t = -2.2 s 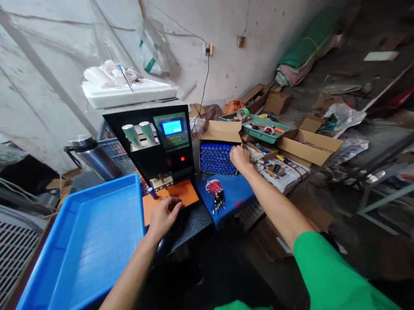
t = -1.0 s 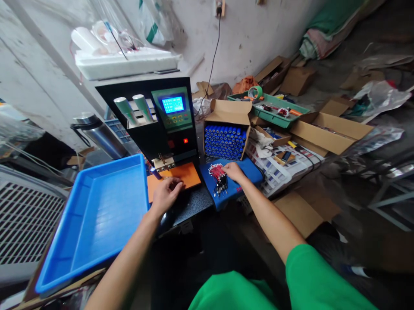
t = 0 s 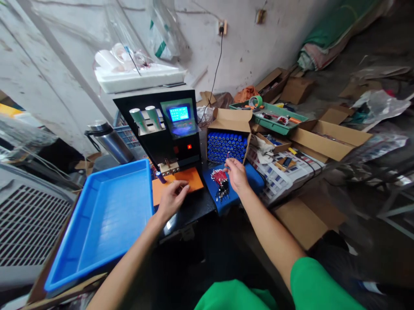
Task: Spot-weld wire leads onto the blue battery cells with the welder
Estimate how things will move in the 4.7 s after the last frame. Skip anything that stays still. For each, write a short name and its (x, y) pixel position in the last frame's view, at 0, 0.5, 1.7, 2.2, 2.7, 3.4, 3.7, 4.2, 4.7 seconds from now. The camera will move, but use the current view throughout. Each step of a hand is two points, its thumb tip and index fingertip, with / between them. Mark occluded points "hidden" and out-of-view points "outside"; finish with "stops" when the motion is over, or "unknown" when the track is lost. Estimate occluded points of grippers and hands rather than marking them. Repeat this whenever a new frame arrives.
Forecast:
blue battery cell: (162, 178) (162, 178) (175, 183) (174, 183) (173, 183) (174, 183) (174, 183) (177, 184) (177, 185)
red and black wire lead: (228, 159) (192, 184) (197, 188) (181, 178) (178, 178) (179, 178) (182, 182) (184, 184) (180, 190)
left hand: (190, 185)/(189, 185) (196, 189)/(196, 191) (182, 185)/(180, 186) (182, 185)/(182, 181) (180, 185)/(181, 179) (181, 185)/(181, 180) (181, 185)/(181, 182) (178, 188)/(174, 182) (179, 195)/(180, 197)
right hand: (226, 159)/(226, 162) (195, 179)/(196, 181) (192, 186)/(196, 188) (181, 175)/(181, 178) (176, 176)/(177, 179) (177, 177)/(177, 180) (183, 181)/(185, 184) stops

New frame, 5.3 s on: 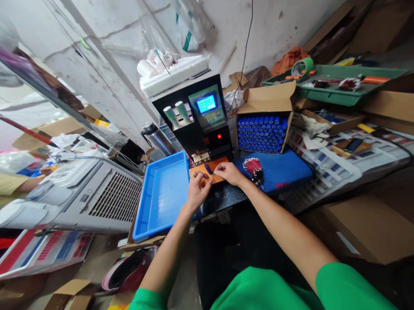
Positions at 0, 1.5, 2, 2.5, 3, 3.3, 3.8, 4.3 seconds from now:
blue battery cell: (209, 170) (206, 168) (207, 168) (207, 168) (207, 169) (209, 173) (216, 181) (214, 176)
red and black wire lead: (212, 175) (211, 163) (210, 164) (209, 164) (209, 164) (212, 171) (218, 179) hidden
left hand: (212, 179)/(210, 177) (210, 170)/(211, 168) (211, 169)/(212, 167) (210, 170)/(211, 168) (210, 170)/(212, 168) (213, 174)/(214, 173) (221, 182)/(218, 173) (218, 180)/(218, 178)
right hand: (214, 171)/(215, 173) (212, 161)/(214, 165) (208, 163)/(209, 166) (208, 164)/(210, 166) (208, 164)/(210, 166) (207, 170)/(210, 171) (214, 180)/(220, 182) unknown

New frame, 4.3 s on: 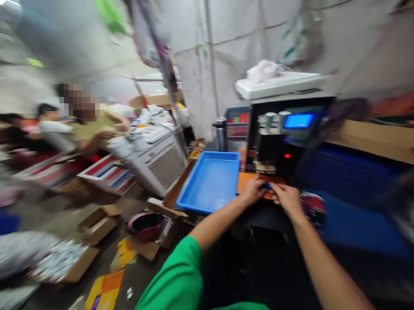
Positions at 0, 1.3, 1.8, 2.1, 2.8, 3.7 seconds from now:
left hand: (270, 192)/(270, 189) (273, 177)/(265, 179) (274, 178)/(266, 179) (274, 178)/(266, 179) (275, 179)/(267, 180) (265, 274)/(261, 271)

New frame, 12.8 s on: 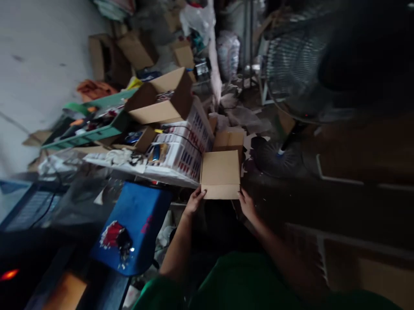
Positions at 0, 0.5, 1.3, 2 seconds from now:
left hand: (206, 191)/(207, 183) (202, 196)/(204, 188) (207, 197)/(205, 187) (206, 187)/(205, 172)
right hand: (238, 191)/(237, 186) (236, 197)/(239, 192) (233, 201)/(236, 191) (236, 188)/(239, 168)

